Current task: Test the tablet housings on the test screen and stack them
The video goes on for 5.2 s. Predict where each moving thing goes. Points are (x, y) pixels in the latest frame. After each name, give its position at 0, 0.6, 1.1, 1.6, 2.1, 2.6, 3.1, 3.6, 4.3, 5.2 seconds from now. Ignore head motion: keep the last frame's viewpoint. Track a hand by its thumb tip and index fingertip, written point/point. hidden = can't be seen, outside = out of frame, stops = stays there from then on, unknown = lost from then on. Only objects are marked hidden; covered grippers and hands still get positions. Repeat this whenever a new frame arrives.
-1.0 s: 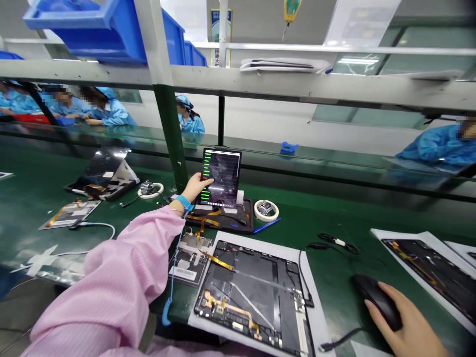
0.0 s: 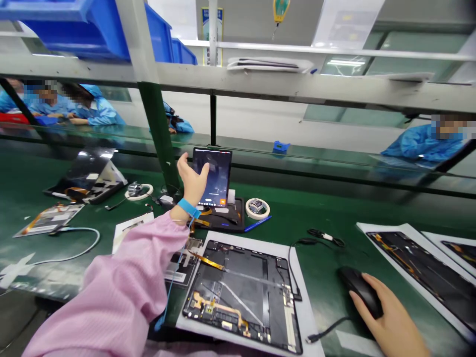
black tablet housing on white foam sheet: (244, 293) (242, 297) (244, 298) (244, 299) (244, 300) (253, 303) (253, 299) (252, 298) (244, 292) (236, 292)
blue pen: (257, 224) (257, 224) (257, 224) (257, 224) (257, 224) (257, 224) (257, 224) (257, 224) (257, 224) (298, 250)
black adapter cable with angled plug: (297, 297) (293, 292) (297, 270) (318, 284) (318, 284) (318, 284) (318, 284) (318, 284) (318, 284) hidden
black USB cable with straight plug: (313, 338) (313, 338) (313, 338) (312, 304) (298, 299) (299, 296) (297, 294) (299, 298) (307, 320) (306, 324)
left hand: (208, 166)/(191, 154) (270, 253)/(263, 258) (279, 256)/(261, 264) (279, 257)/(261, 265) (280, 257)/(260, 265) (281, 255)/(264, 261) (282, 255)/(264, 260) (282, 254)/(264, 261) (194, 200)/(189, 196) (224, 274)/(216, 269)
right hand: (352, 292)/(359, 274) (296, 303)/(293, 301) (301, 300)/(298, 300) (314, 310)/(307, 308) (299, 303)/(294, 297) (303, 306)/(293, 294) (302, 304)/(292, 293) (304, 305)/(295, 297) (306, 319)/(303, 317) (279, 241)/(281, 239)

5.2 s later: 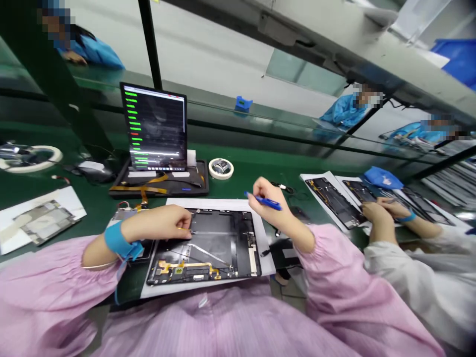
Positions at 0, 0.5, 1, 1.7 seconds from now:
blue pen: (264, 201) (279, 225) (275, 223) hidden
left hand: (193, 235)/(183, 233) (187, 233)/(186, 236) (184, 233)/(186, 236) (193, 222)/(189, 225)
right hand: (247, 197)/(248, 194) (255, 222)/(259, 224) (255, 223)/(258, 227) (224, 167)/(219, 161)

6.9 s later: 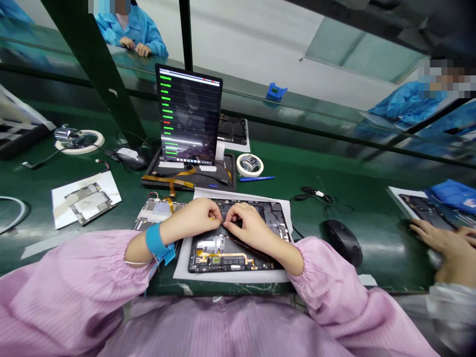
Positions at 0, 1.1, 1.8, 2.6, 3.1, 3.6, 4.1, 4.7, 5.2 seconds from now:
black tablet housing on white foam sheet: (239, 236) (239, 236) (239, 236) (239, 250) (242, 248) (244, 254) (251, 256) (240, 254) (240, 254)
black USB cable with straight plug: (294, 258) (294, 258) (294, 258) (294, 258) (292, 253) (289, 247) (292, 249) (294, 248) (289, 250)
left hand: (216, 222)/(220, 225) (221, 222)/(224, 225) (229, 177)/(229, 165) (257, 212)/(251, 207) (258, 210)/(252, 209) (263, 213)/(256, 213) (264, 210)/(260, 211) (264, 213)/(257, 216) (265, 215)/(257, 217)
right hand: (226, 224)/(228, 224) (233, 220)/(230, 222) (241, 208)/(239, 210) (263, 283)/(262, 285) (309, 249)/(301, 247) (301, 250)/(295, 248) (299, 255)/(289, 248) (307, 255)/(298, 247) (301, 255)/(290, 247)

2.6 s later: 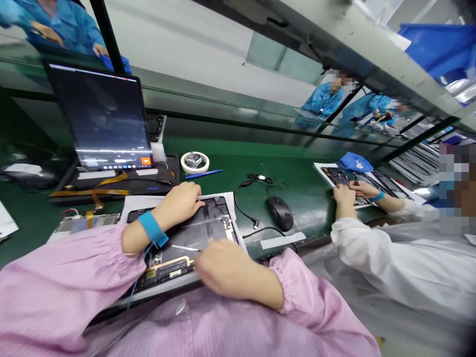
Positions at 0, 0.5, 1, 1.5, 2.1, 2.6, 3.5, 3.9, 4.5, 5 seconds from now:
black tablet housing on white foam sheet: (186, 241) (189, 239) (191, 243) (198, 243) (188, 245) (188, 245) (193, 240) stops
black adapter cable with angled plug: (256, 223) (245, 215) stops
black USB cable with straight plug: (247, 236) (243, 230) (239, 225) (238, 227) (242, 225) (239, 229) (238, 224) stops
left hand: (205, 203)/(199, 199) (205, 200)/(200, 201) (209, 202)/(204, 204) (209, 199)/(207, 201) (209, 201)/(205, 206) (210, 203)/(205, 208) (83, 153)/(82, 143) (79, 144)/(74, 138) (83, 128)/(75, 126) (110, 118)/(80, 106)
right hand: (207, 262)/(208, 265) (250, 223)/(244, 223) (244, 225)/(239, 225) (242, 230)/(234, 226) (248, 228)/(241, 223) (243, 229)/(235, 226) (240, 228)/(236, 224) stops

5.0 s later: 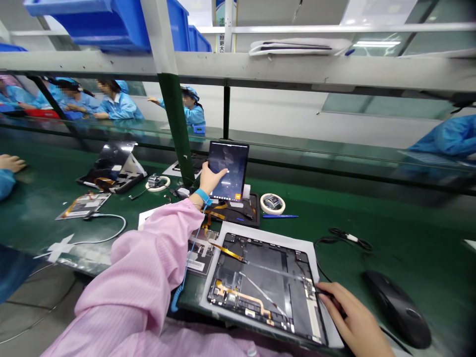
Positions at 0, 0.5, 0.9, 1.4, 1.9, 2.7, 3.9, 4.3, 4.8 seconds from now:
black computer mouse: (396, 308) (396, 308) (396, 308) (396, 308) (396, 308) (396, 308) (382, 293) (377, 290) (385, 300)
black adapter cable with angled plug: (329, 281) (329, 281) (329, 281) (358, 298) (327, 292) (321, 291) stops
black USB cable with straight plug: (318, 290) (319, 291) (344, 334) hidden hidden (340, 353) stops
left hand: (226, 170)/(214, 163) (269, 212)/(268, 213) (286, 246)/(274, 252) (285, 249)/(272, 255) (285, 249)/(271, 254) (286, 248)/(272, 254) (288, 246)/(274, 251) (287, 246)/(274, 251) (286, 248)/(272, 254)
right hand: (323, 299)/(317, 289) (322, 299)/(314, 291) (336, 324)/(331, 328) (358, 304)/(347, 292) (324, 292)/(326, 296) (381, 288)/(382, 285) (374, 294)/(380, 276) (374, 294)/(379, 276) (312, 289)/(318, 305)

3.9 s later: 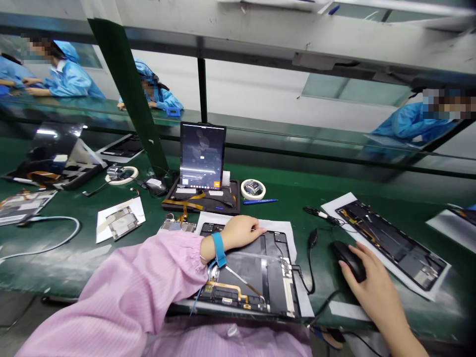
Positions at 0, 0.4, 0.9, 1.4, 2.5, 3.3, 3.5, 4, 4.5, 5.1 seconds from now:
black tablet housing on white foam sheet: (251, 273) (249, 270) (241, 274) (244, 273) (243, 273) (253, 272) (252, 271) (250, 273) (250, 274) (247, 269)
black computer mouse: (347, 261) (344, 259) (350, 268) (350, 268) (350, 268) (345, 259) (341, 260) stops
black adapter cable with angled plug: (297, 268) (297, 268) (294, 269) (300, 274) (296, 269) (296, 269) (296, 269) (296, 269) (296, 269) (307, 271)
left hand: (268, 229)/(255, 235) (267, 229)/(255, 235) (266, 232)/(252, 238) (266, 232)/(253, 239) (265, 232)/(252, 239) (267, 230)/(256, 236) (267, 229)/(255, 235) (269, 230)/(255, 235) (267, 230)/(255, 235) (265, 226)/(263, 219)
right hand: (341, 263)/(347, 246) (341, 263)/(346, 246) (289, 267)/(294, 280) (305, 272)/(301, 270) (308, 273)/(305, 251) (339, 265)/(350, 245) (337, 264)/(346, 244) (334, 261)/(339, 246) (313, 269)/(312, 252) (284, 221)/(279, 222)

